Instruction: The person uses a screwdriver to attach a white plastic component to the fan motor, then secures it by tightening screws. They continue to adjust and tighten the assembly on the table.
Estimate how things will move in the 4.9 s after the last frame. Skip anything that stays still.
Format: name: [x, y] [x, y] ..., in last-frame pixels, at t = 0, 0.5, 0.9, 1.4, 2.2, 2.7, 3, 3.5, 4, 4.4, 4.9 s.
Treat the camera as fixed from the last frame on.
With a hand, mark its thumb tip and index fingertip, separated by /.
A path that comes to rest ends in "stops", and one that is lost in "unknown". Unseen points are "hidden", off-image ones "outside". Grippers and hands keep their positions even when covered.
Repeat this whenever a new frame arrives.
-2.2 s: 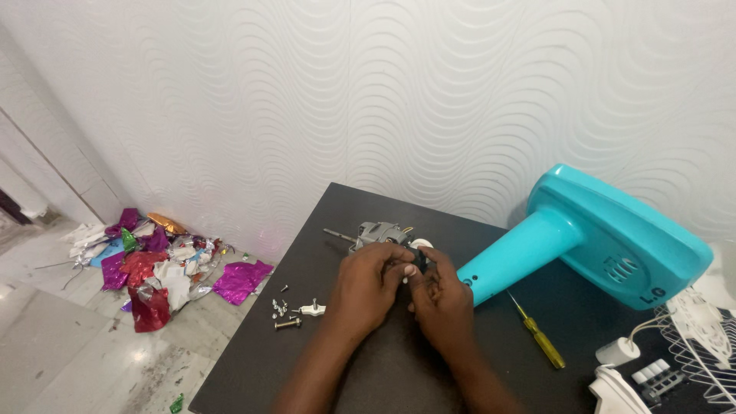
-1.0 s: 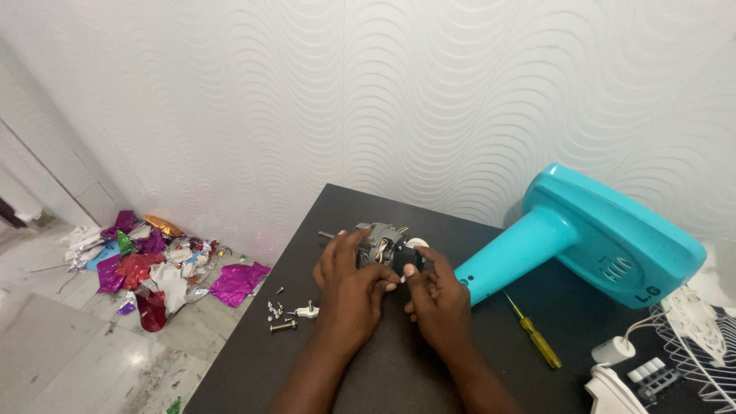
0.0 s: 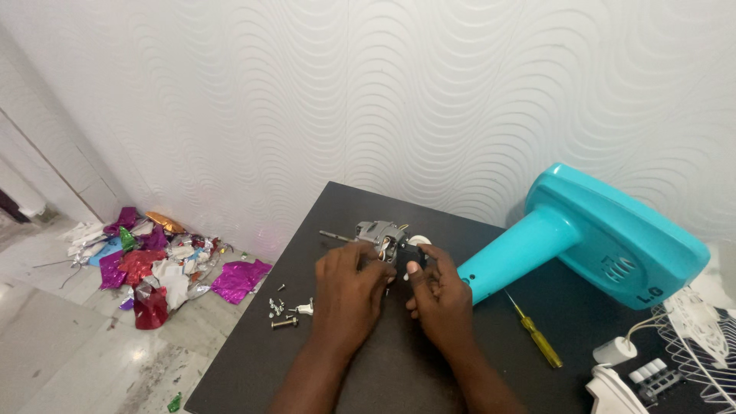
small white plastic piece with metal pin: [305, 308] [305, 308] [305, 308] [305, 308] [305, 308] [305, 308] [313, 306] [310, 289] stops
left hand: [387, 278]/[389, 273] [394, 296]/[385, 294] [400, 288]/[388, 286] [401, 285]/[393, 280] [397, 280]/[400, 270] [404, 278]/[392, 241] [403, 277]/[394, 237] [405, 272]/[360, 215] [407, 275]/[357, 214] stops

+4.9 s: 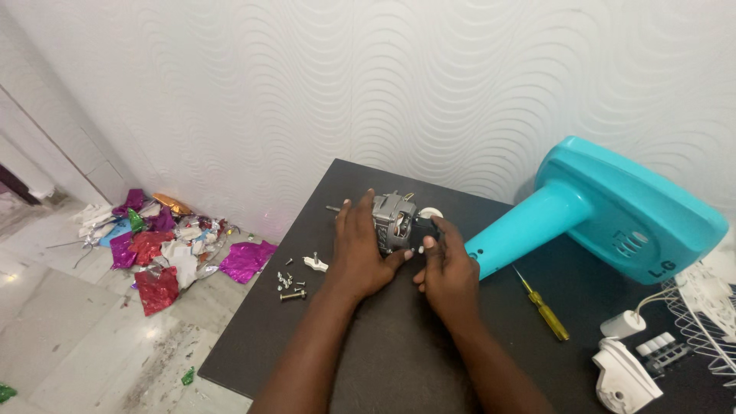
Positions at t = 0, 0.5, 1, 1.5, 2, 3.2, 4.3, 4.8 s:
yellow-handled screwdriver: [542, 306] [542, 306] [542, 306] [530, 309] [520, 312] [431, 280] [435, 265] [436, 265]
right hand: [426, 239]/[434, 218] [432, 238]/[436, 217] [433, 244]/[444, 232] [505, 241]/[513, 253] [514, 295]/[529, 296] [431, 300]/[444, 288] [434, 276]/[449, 268] [432, 274]/[450, 271]

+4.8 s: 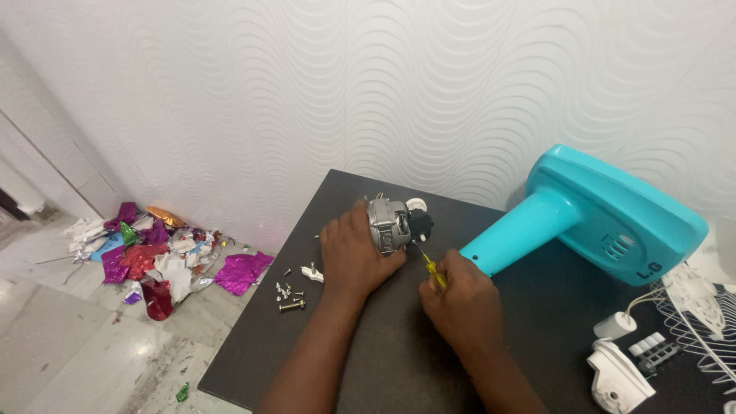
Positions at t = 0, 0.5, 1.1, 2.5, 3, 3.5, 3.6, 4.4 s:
right hand: [429, 278]/[445, 275] [428, 281]/[444, 277] [428, 280]/[440, 271] [427, 265]/[441, 269] [428, 264]/[443, 264] [427, 270]/[439, 259] stops

